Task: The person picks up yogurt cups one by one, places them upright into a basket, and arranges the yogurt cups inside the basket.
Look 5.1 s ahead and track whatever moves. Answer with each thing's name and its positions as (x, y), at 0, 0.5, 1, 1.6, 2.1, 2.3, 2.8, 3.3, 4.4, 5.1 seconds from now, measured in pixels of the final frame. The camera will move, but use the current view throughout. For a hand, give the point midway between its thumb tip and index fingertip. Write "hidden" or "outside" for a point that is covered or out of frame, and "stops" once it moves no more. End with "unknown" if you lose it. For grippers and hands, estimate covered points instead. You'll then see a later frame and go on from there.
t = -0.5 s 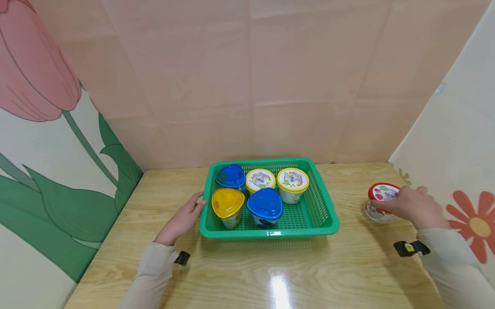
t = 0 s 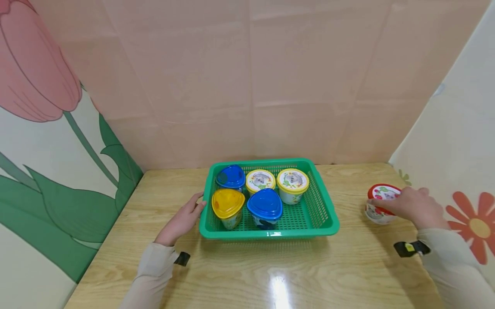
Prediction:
yogurt cup with red-rimmed lid: (382, 204) (380, 206) (374, 198) (365, 188) (352, 183) (341, 185) (321, 190) (310, 192) (301, 207) hidden
right hand: (400, 204) (398, 203) (391, 197) (380, 188) (365, 183) (355, 185) (333, 187) (322, 189) (311, 203) unknown

